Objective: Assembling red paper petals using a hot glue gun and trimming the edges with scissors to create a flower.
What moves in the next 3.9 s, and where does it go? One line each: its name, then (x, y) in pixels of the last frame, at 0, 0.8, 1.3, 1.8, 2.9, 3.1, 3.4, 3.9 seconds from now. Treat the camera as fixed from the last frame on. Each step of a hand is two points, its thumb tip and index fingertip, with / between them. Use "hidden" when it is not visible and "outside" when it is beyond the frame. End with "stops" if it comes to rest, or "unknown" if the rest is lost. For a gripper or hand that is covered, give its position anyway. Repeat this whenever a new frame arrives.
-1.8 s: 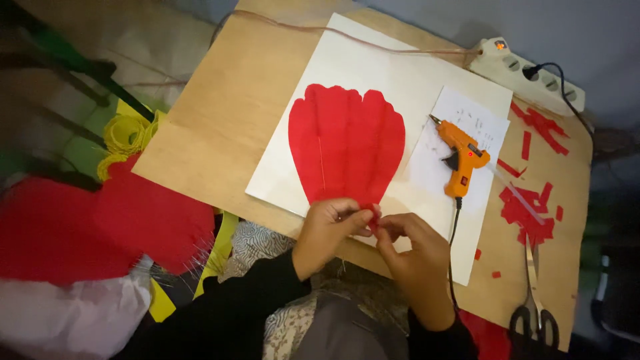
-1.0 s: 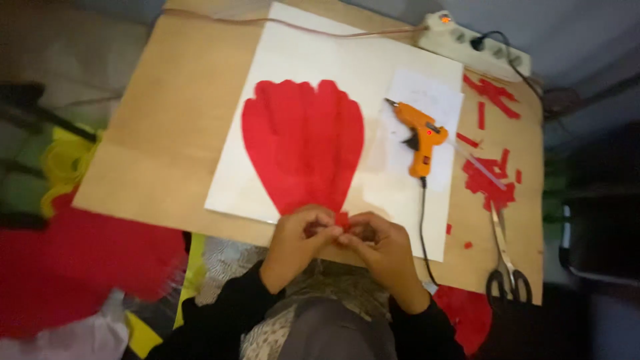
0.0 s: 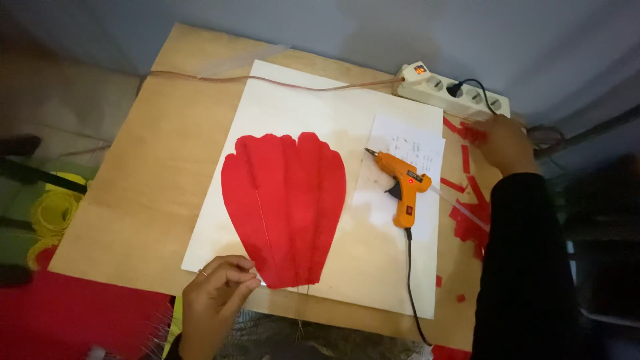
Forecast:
long red paper strip: (473, 134) (508, 134) (511, 133) (508, 134) (361, 279) (332, 280) (321, 277) (310, 285)
short red paper strip: hidden hidden hidden hidden (382, 271) (384, 265) (391, 253) (401, 248)
red paper strip with folded end: hidden hidden hidden hidden (384, 286) (370, 279) (362, 267) (349, 254)
left hand: (259, 280)/(255, 282) (265, 279)/(258, 279) (265, 277)/(260, 277) (311, 239)/(316, 217) (345, 273)/(348, 291) (316, 275)/(321, 287) (306, 278)/(312, 280) (300, 281)/(305, 276)
right hand: (466, 132)/(469, 124) (514, 129)/(517, 115) (525, 123)/(525, 119) (523, 122)/(529, 117) (385, 251)/(377, 238) (381, 254)/(373, 236) (390, 268)/(384, 240) (356, 274)/(354, 267)

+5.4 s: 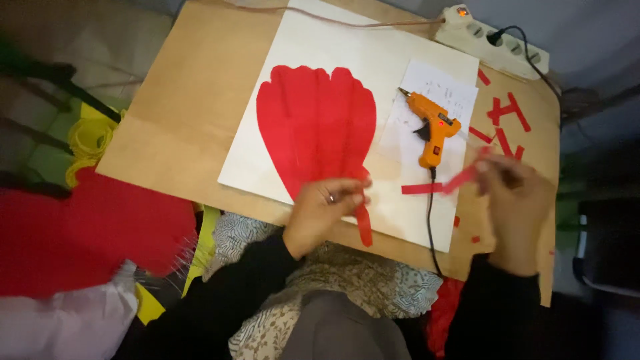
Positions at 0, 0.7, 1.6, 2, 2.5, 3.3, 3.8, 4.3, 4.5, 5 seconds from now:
orange hot glue gun: (435, 123) (435, 123) (433, 123) (433, 119) (471, 109) (343, 120) (333, 126) (327, 124) (331, 125) (331, 128)
long red paper strip: (362, 212) (342, 217) (280, 192) (284, 187) (282, 191) (283, 200) (280, 203) stops
left hand: (362, 198)/(367, 187) (345, 203)/(341, 185) (282, 186)/(280, 158) (284, 177)/(275, 140) (286, 187)/(278, 146) (283, 194)/(279, 151) stops
right hand: (482, 162)/(481, 155) (338, 222)/(349, 204) (428, 146)/(439, 153) (428, 140)/(435, 146) (464, 143)/(455, 127) (320, 135)/(325, 151) (312, 128)/(320, 145) (307, 125)/(317, 150) (312, 128)/(319, 144) (309, 129)/(319, 153)

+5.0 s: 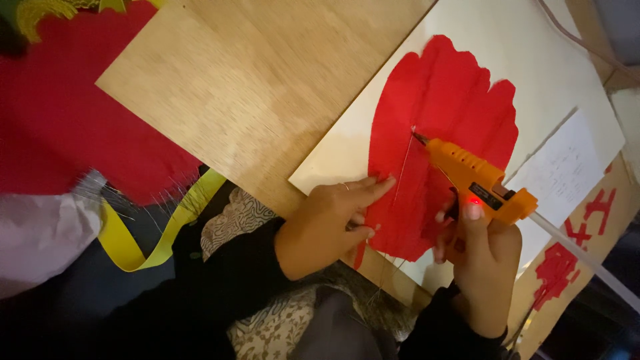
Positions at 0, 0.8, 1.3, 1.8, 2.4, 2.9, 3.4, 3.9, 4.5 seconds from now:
orange hot glue gun: (475, 185) (475, 186) (475, 189) (470, 192) (468, 198) (469, 200) (470, 204) (466, 206) (466, 208)
right hand: (472, 197)/(446, 214) (471, 198)/(447, 223) (469, 201)/(445, 235) (465, 205)/(438, 239) (464, 209)/(437, 244) (466, 215)/(440, 246) (467, 218)/(443, 253) (462, 222)/(440, 258) (460, 223)/(440, 265)

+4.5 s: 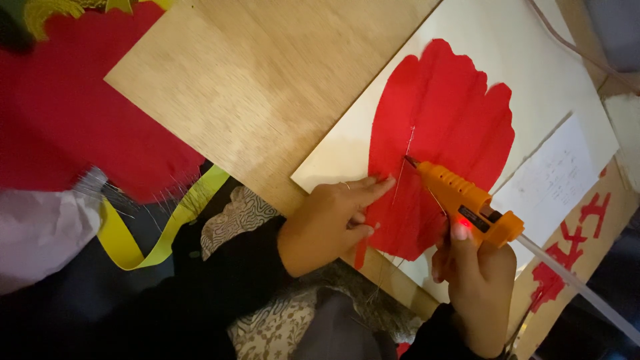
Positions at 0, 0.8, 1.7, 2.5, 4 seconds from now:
orange hot glue gun: (464, 205) (463, 210) (462, 214) (461, 218) (569, 235)
long red paper strip: (361, 248) (361, 248) (361, 248) (362, 248) (408, 239)
left hand: (371, 227)/(396, 177) (371, 227)/(394, 177) (370, 228)/(394, 178) (373, 229)/(394, 178) (402, 281)/(433, 229)
right hand: (458, 219)/(439, 261) (461, 228)/(439, 258) (460, 231)/(440, 257) (457, 236)/(441, 253) (430, 215)/(424, 212)

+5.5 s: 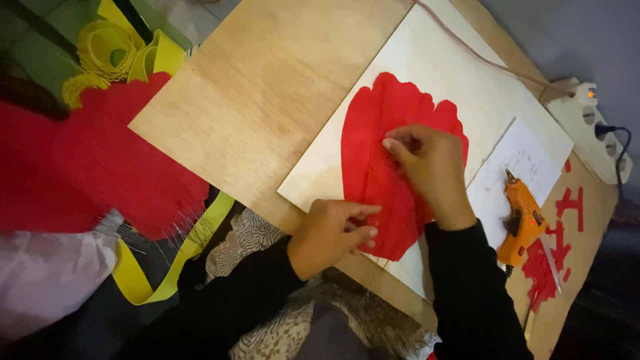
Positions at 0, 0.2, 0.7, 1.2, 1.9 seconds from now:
left hand: (374, 231)/(379, 208) (374, 232)/(379, 207) (373, 234)/(379, 212) (373, 238)/(376, 213) (374, 247)/(380, 222)
right hand: (386, 142)/(388, 136) (399, 149)/(385, 140) (395, 161)/(373, 151) (393, 171)/(374, 163) (394, 201)/(371, 171)

